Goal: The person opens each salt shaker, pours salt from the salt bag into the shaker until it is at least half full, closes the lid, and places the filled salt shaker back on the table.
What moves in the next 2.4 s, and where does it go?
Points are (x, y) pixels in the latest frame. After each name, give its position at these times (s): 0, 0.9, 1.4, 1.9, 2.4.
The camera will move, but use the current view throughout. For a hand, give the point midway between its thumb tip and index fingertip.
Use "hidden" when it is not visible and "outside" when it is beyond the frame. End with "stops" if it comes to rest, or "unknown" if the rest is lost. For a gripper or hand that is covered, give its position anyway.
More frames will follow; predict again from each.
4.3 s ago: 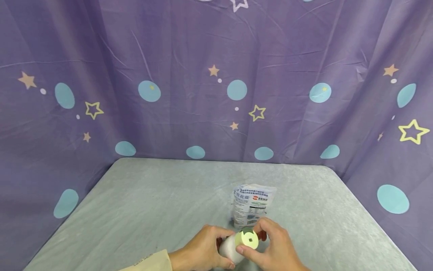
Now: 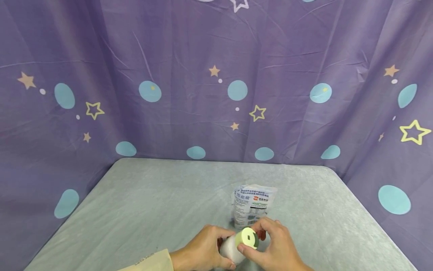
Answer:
light green shaker lid: (247, 239) (246, 238) (241, 238) (235, 237) (231, 236)
left hand: (234, 256) (233, 256) (232, 255) (228, 258) (223, 257)

